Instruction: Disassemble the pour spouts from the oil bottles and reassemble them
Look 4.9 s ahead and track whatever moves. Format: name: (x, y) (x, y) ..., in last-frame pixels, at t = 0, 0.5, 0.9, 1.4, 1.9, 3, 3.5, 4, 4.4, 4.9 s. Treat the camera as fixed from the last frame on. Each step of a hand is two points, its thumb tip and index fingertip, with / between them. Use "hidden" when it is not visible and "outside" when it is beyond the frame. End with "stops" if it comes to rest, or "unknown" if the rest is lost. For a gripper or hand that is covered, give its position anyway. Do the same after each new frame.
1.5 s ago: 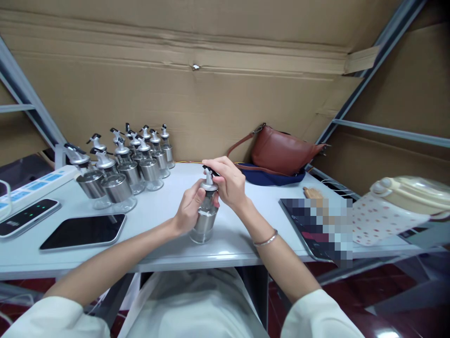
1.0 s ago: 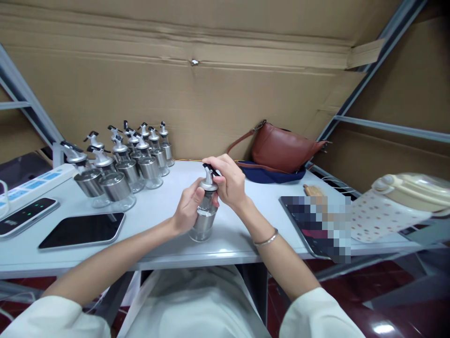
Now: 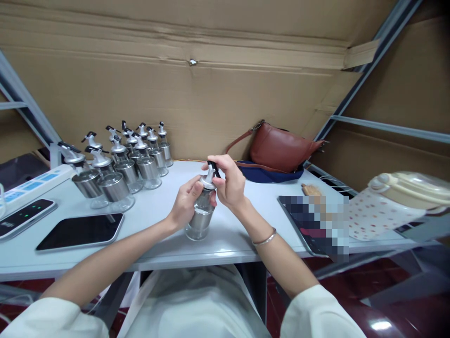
steel-sleeved glass oil bottle: (200, 220) (197, 215) (200, 216) (166, 194) (145, 189) (144, 185) stops
silver pour spout: (209, 179) (208, 174) (212, 166) (226, 155) (220, 158) (202, 188) (207, 190) (201, 185) stops
black spout lever: (214, 168) (212, 162) hidden hidden hidden hidden (219, 167) (222, 176) hidden hidden
black rubber stopper: hidden (207, 184) (220, 164) (233, 155) (226, 158) (196, 193) (201, 196) (194, 187) (197, 192) hidden
left hand: (201, 182)/(212, 190) (202, 181)/(209, 189) (202, 183)/(216, 179) (168, 167)/(170, 166) (143, 152)/(149, 161) (215, 187)/(206, 191) (215, 195)/(206, 193) (207, 188)/(202, 185) (200, 177)/(202, 184) (208, 187)/(205, 186)
right hand: (215, 182)/(206, 159) (217, 170)/(206, 156) (210, 161)/(202, 167) (227, 153)/(226, 152) (225, 160)/(220, 159) (202, 181)/(206, 187) (222, 153)/(217, 169) (227, 179)/(224, 177) (206, 169)/(205, 178) (203, 173)/(212, 187)

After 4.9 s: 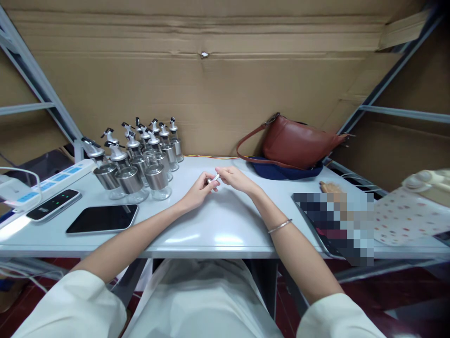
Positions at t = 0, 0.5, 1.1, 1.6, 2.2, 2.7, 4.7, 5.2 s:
silver pour spout: (214, 179) (202, 176) (205, 176) (210, 180) (215, 176) (212, 177) (205, 189) (203, 189)
black rubber stopper: hidden hidden (205, 181) (207, 185) (209, 176) (207, 175) (204, 169) (201, 169)
tiny black spout cap: (218, 177) (227, 171) (237, 184) hidden hidden hidden hidden hidden
left hand: (218, 182)/(215, 181) (207, 176)/(202, 175) (207, 172)/(207, 175) (210, 173)/(207, 174) (210, 179)/(210, 176) (207, 178)/(209, 175) (204, 165)/(204, 169) (190, 153)/(198, 142)
right hand: (214, 168)/(222, 182) (226, 171)/(229, 172) (240, 183)/(238, 185) (214, 169)/(219, 182) (218, 174)/(221, 180) (212, 174)/(219, 182) (209, 189)/(207, 190) (212, 181)/(209, 178)

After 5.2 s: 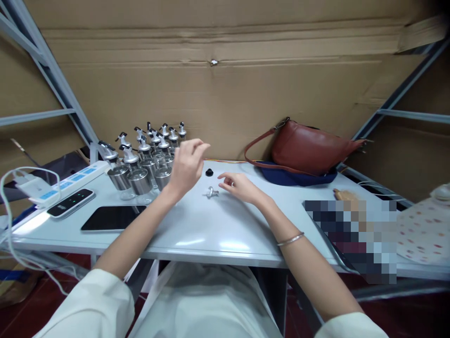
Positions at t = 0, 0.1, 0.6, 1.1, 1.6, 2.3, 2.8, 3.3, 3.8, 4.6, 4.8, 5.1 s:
steel-sleeved glass oil bottle: (141, 182) (141, 182) (143, 184) (145, 185) (175, 202) (213, 228) (214, 230) (217, 233) (217, 232) (155, 193) (152, 187) (149, 181)
silver pour spout: (130, 156) (130, 156) (132, 158) (135, 160) (167, 175) (216, 188) (218, 193) (224, 194) (221, 189) (248, 170) (233, 175) (226, 173)
black spout lever: (125, 147) (125, 147) (135, 152) (147, 157) (161, 164) (214, 176) (222, 185) (232, 183) (224, 174) (254, 156) (238, 163) (233, 162)
black rubber stopper: hidden hidden hidden hidden hidden hidden hidden hidden hidden (242, 179) (229, 183) (222, 179)
left hand: (198, 156)/(207, 146) (173, 148)/(175, 131) (155, 161)/(152, 148) (143, 160)/(126, 148) (169, 169)/(158, 158) (210, 198)/(219, 186) (208, 199)/(225, 189) (216, 200)/(229, 188) (213, 197)/(231, 201) (138, 156)/(148, 157) unknown
right hand: (220, 184)/(217, 181) (220, 182)/(217, 181) (222, 179)/(220, 180) (226, 169)/(223, 170) (228, 163)/(225, 168) (212, 197)/(205, 182) (215, 203)/(209, 185) (226, 205)/(221, 187) (221, 181)/(212, 185) (250, 162)/(243, 167) (233, 167)/(231, 174) (228, 167)/(226, 163)

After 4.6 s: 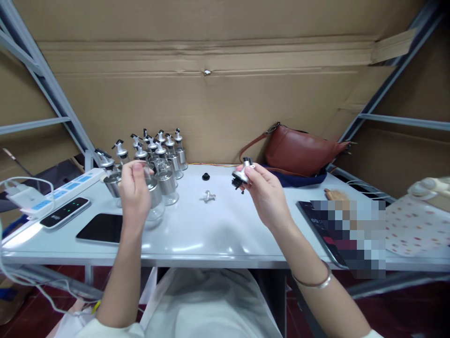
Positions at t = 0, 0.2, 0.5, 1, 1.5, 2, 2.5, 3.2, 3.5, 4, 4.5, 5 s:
steel-sleeved glass oil bottle: (153, 199) (150, 194) (147, 188) stops
silver pour spout: (242, 175) (228, 179) (222, 177) (218, 176) (217, 190) (212, 186) (221, 186) (222, 188) (222, 188) (221, 186) (222, 188) (226, 188)
black spout lever: (247, 161) (233, 168) (228, 167) (224, 169) (236, 173) (244, 177) (239, 183) (239, 184) (239, 184) hidden hidden hidden
black rubber stopper: (237, 183) (225, 188) (218, 184) (215, 181) (213, 195) hidden hidden (216, 187) (215, 186) (214, 185) (215, 187) (219, 189)
tiny black spout cap: hidden hidden hidden hidden hidden (215, 177) (227, 181) (230, 189) (230, 188) hidden hidden hidden
right hand: (244, 167)/(237, 172) (229, 172)/(226, 179) (224, 172)/(222, 168) (219, 174)/(219, 165) (217, 186)/(218, 188) (247, 173)/(246, 175) (244, 181)/(239, 182) (248, 183)/(238, 184) (248, 183)/(239, 185) (228, 180)/(227, 184) (225, 183)/(234, 192) (228, 178)/(243, 189)

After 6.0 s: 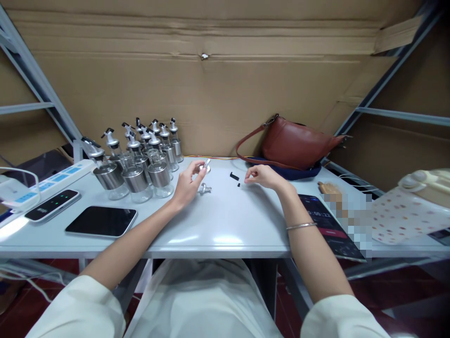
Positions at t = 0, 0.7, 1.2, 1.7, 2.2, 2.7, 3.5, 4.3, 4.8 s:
silver pour spout: (206, 166) (213, 174) (221, 178) (214, 178) (216, 166) (220, 164) (212, 196) (208, 192) (208, 192)
black rubber stopper: hidden (205, 175) (216, 178) (210, 176) (211, 166) (214, 164) (198, 172) stops
left hand: (205, 169)/(206, 166) (213, 177)/(212, 172) (215, 183)/(214, 177) (207, 174)/(206, 181) (211, 157)/(206, 171) (211, 158)/(209, 172) (195, 172)/(198, 172) (93, 153)/(54, 137) (109, 153)/(103, 157)
right hand: (245, 182)/(247, 182) (241, 185)/(240, 184) (220, 185)/(220, 178) (213, 179)/(219, 188) (222, 171)/(217, 168) (221, 162)/(220, 172) (218, 198)/(215, 192) (214, 193)/(215, 192) (215, 199)/(215, 200)

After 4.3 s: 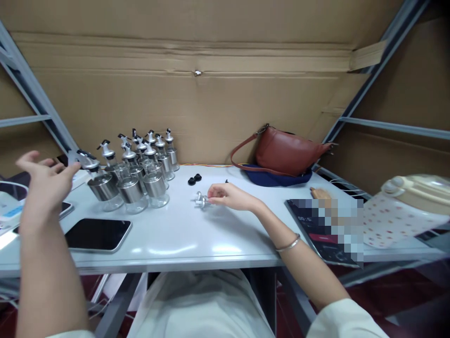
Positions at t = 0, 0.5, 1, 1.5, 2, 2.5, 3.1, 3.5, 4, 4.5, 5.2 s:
steel-sleeved glass oil bottle: (104, 188) (106, 187) (149, 207) (214, 237) (213, 235) (213, 238) (211, 234) (100, 183) (109, 190) (103, 191) (103, 191)
silver pour spout: (89, 162) (91, 161) (137, 175) (215, 199) (214, 198) (216, 199) (229, 185) (242, 191) (231, 198) (226, 201) (218, 228)
left hand: (89, 165)/(51, 150) (105, 165)/(99, 169) unknown
right hand: (209, 201)/(211, 201) (210, 208)/(210, 209) (225, 213)/(220, 210) (215, 209)/(204, 193) (218, 206)/(204, 193) (220, 210)/(209, 195) (241, 184)/(221, 179) (247, 190)/(245, 175) (234, 199)/(234, 180) (231, 207)/(234, 188) (220, 223)/(217, 215)

